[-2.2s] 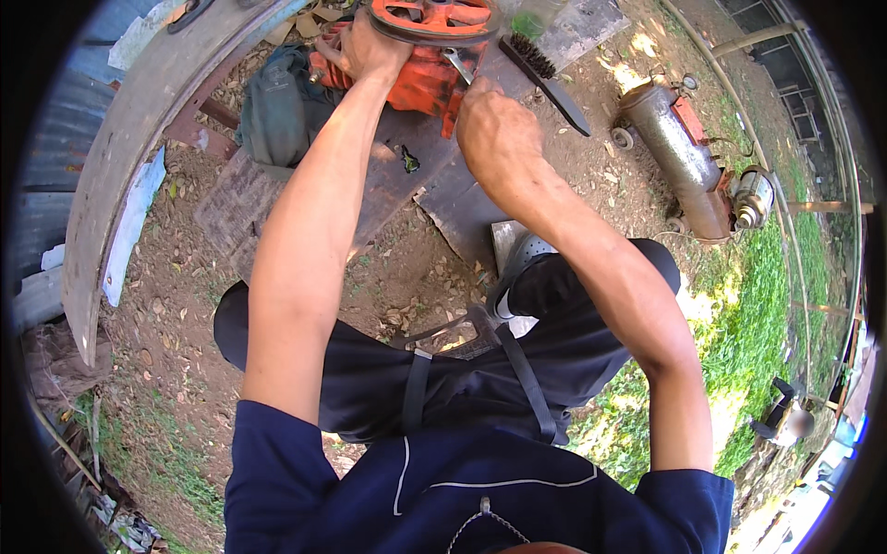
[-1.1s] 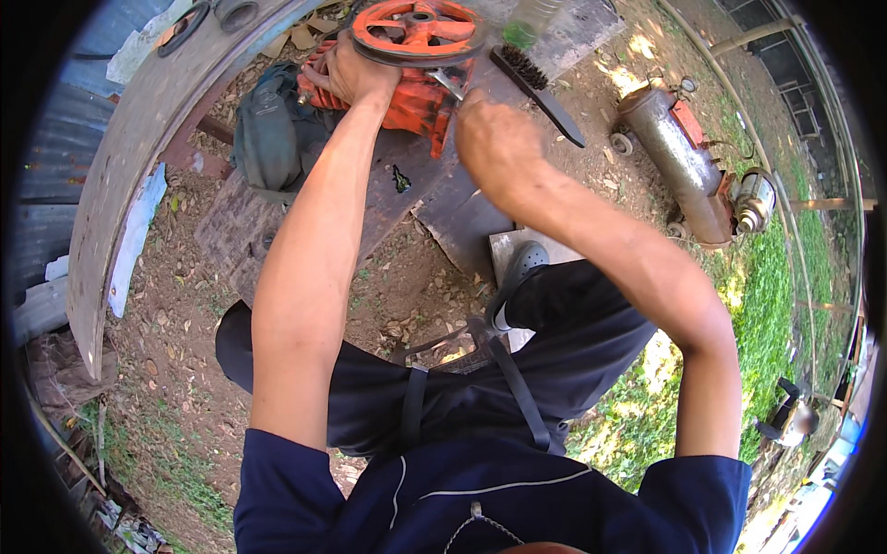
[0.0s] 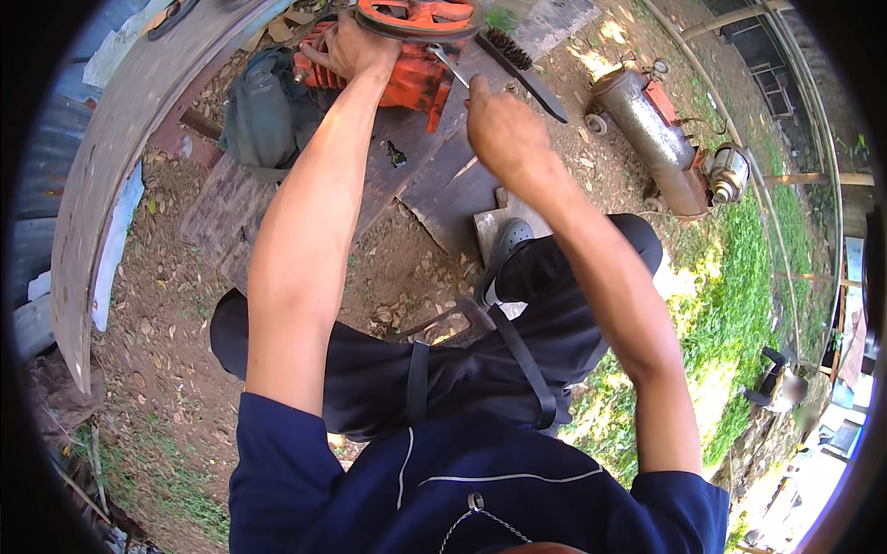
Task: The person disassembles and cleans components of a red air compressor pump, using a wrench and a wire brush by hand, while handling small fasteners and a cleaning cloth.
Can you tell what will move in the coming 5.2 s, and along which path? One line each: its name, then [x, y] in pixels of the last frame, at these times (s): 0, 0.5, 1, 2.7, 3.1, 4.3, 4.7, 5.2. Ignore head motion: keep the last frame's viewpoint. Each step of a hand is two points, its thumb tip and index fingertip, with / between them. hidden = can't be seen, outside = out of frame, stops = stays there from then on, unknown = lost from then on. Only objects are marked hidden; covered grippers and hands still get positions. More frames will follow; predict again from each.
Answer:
silver combination wrench: [459, 75] [465, 72] [473, 60] [441, 70] [439, 68] [454, 76] [432, 81] [456, 74]
right hand: [483, 109]/[483, 95] [483, 97]/[495, 86] [516, 85]/[504, 72] [467, 124]/[455, 80] [470, 121]/[458, 78] [471, 89]/[462, 80] [432, 95]/[433, 79] [477, 88]/[455, 66]

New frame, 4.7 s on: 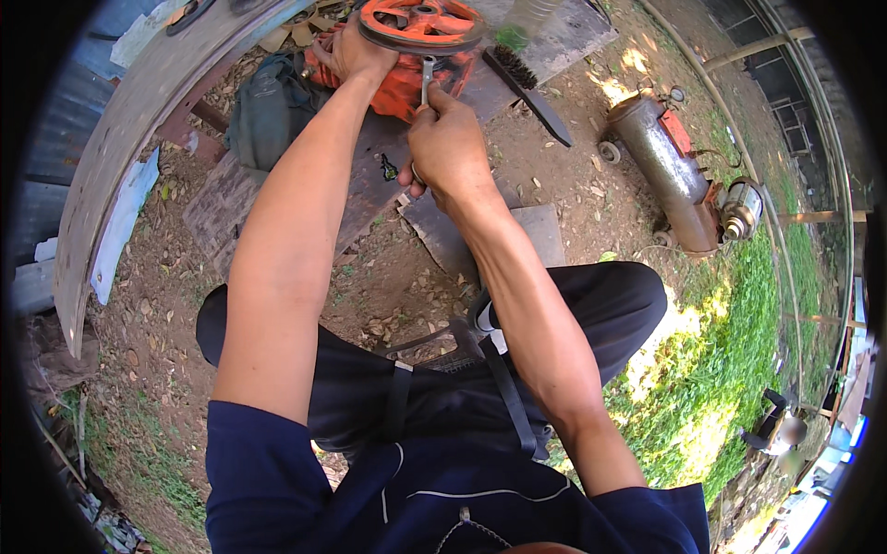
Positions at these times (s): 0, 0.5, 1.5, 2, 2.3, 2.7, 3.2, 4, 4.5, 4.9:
silver combination wrench: [424, 94] [451, 89] [477, 88] [496, 86] [495, 88] [448, 85] [435, 87] [465, 54] [441, 100] [471, 55]
red air compressor pump with pulley: [407, 64] [397, 66] [385, 67] [400, 60] stops
left hand: [400, 26]/[371, 15] [393, 28]/[361, 13] [374, 26]/[357, 17] [415, 65]/[396, 62] [416, 57]/[402, 61] [396, 70]/[395, 57] [400, 72]/[414, 55] [390, 85]/[412, 57] [388, 86]/[419, 58] [392, 92]/[425, 55]
right hand: [420, 109]/[427, 93] [469, 104]/[452, 81] [511, 102]/[512, 98] [520, 105]/[518, 105] [516, 109]/[512, 106] [478, 119]/[463, 98] [447, 145]/[445, 98] [519, 58]/[506, 42] [466, 156]/[454, 110] [520, 60]/[511, 46]

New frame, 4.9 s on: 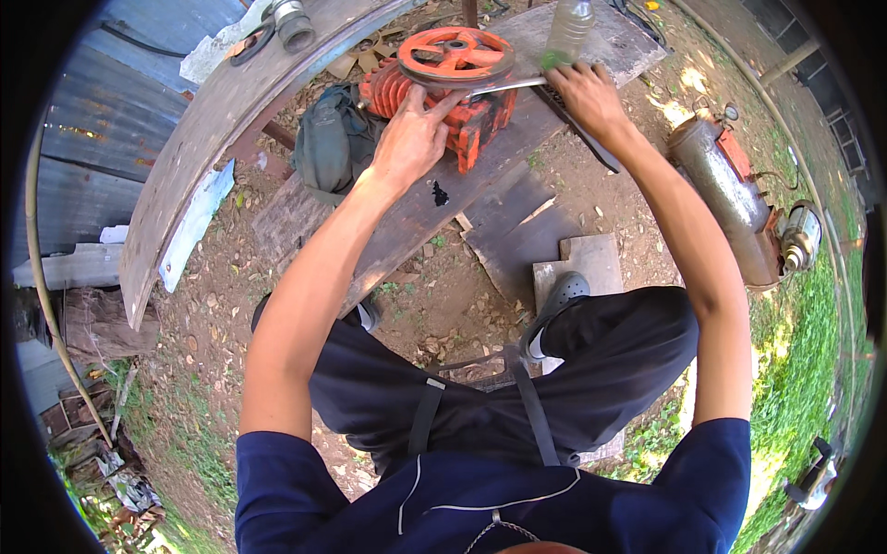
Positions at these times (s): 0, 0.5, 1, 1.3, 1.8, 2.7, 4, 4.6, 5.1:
silver combination wrench: [513, 84] [508, 106] [497, 122] [506, 78] [512, 92] [505, 77] [535, 131] [533, 123] [500, 115]
left hand: [437, 124]/[463, 88] [430, 125]/[455, 87] [433, 130]/[459, 89] [435, 132]/[459, 88] [435, 132]/[456, 88] [435, 128]/[456, 86] [457, 95]/[439, 93] [449, 99]/[438, 99] [444, 104]/[432, 93]
right hand: [560, 87]/[550, 73] [566, 134]/[548, 105] [556, 159]/[525, 123] [546, 75]/[538, 61] [546, 102]/[555, 94] [560, 72]/[532, 50] [572, 166]/[571, 159] [566, 158]/[568, 153] [538, 151]/[528, 125]

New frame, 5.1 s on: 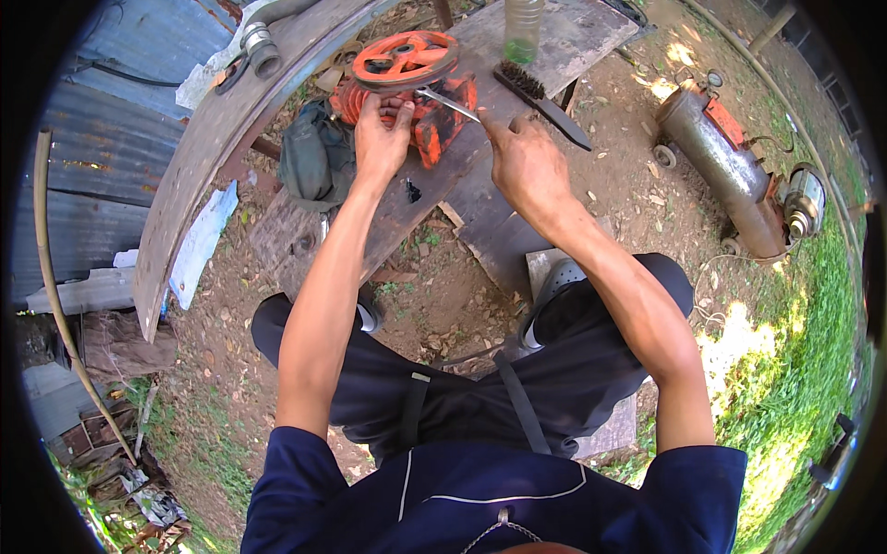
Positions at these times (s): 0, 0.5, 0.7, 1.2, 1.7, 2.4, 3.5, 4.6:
silver combination wrench: [459, 108] [435, 116] [430, 119] [477, 77] [474, 70] [429, 123] [399, 123] [477, 71]
left hand: [411, 105]/[400, 96] [402, 119]/[408, 88] [399, 118]/[410, 89] [406, 120]/[408, 90] [415, 114]/[410, 90] [402, 116]/[400, 89] [387, 121]/[406, 91] [407, 126]/[410, 88]
right hand: [500, 138]/[489, 114] [464, 164]/[460, 126] [456, 171]/[450, 131] [530, 73]/[515, 58] [528, 64]/[518, 47] [456, 167]/[448, 131] [369, 195]/[372, 191] [518, 61]/[513, 48]

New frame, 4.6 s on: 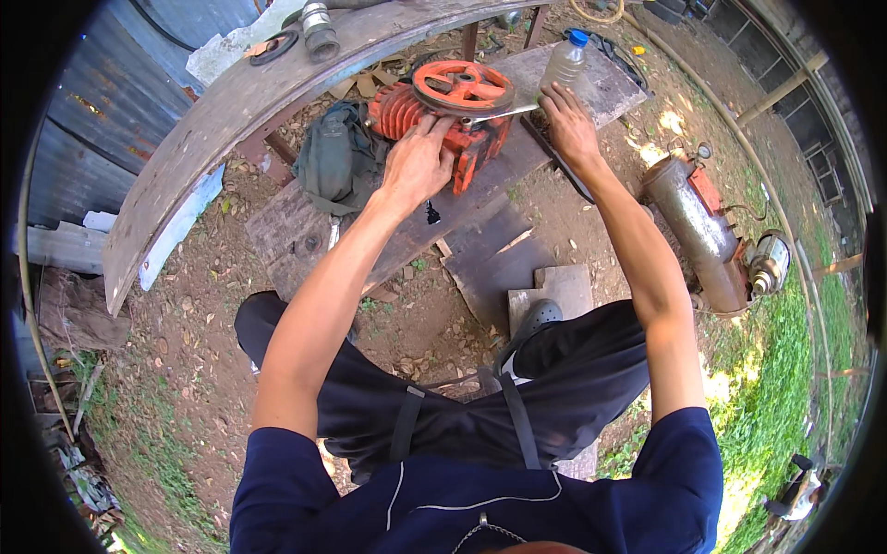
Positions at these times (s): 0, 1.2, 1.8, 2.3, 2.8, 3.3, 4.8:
silver combination wrench: [506, 114] [501, 132] [503, 144] [486, 139] [465, 143] [496, 142] [478, 152]
left hand: [441, 150]/[452, 115] [447, 154]/[437, 115] [440, 150]/[445, 114] [433, 149]/[454, 115] [461, 153]/[460, 117] [434, 152]/[460, 118] [434, 157]/[457, 114]
right hand: [545, 112]/[543, 100] [519, 131]/[525, 125] [534, 177]/[523, 153] [516, 180]/[508, 150] [450, 188]/[463, 176] [533, 170]/[516, 151] [504, 200]/[501, 167]

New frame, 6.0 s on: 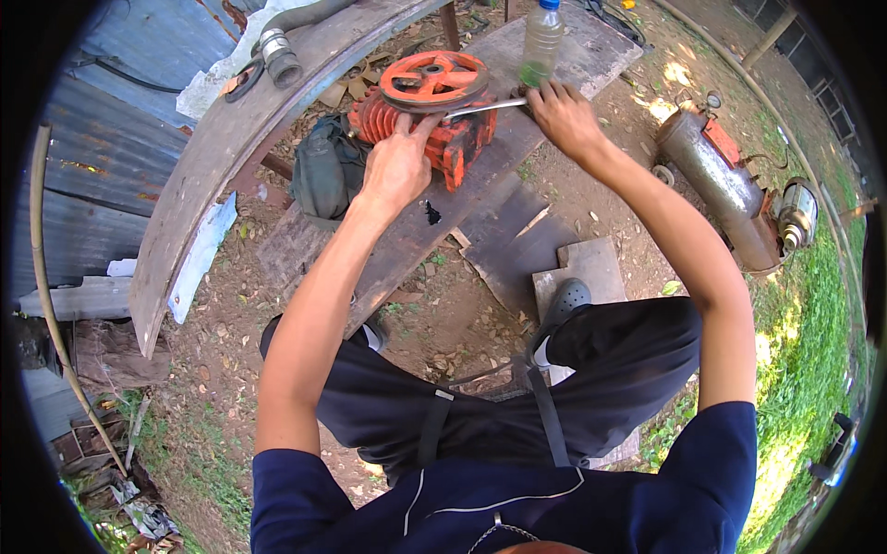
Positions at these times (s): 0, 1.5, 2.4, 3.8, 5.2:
silver combination wrench: [491, 107] [496, 154] [459, 158] [493, 130] [493, 159]
right hand: [541, 103]/[536, 92] [524, 179]/[521, 166] [464, 175]/[465, 171] [519, 138]/[515, 147] [524, 183]/[511, 191]

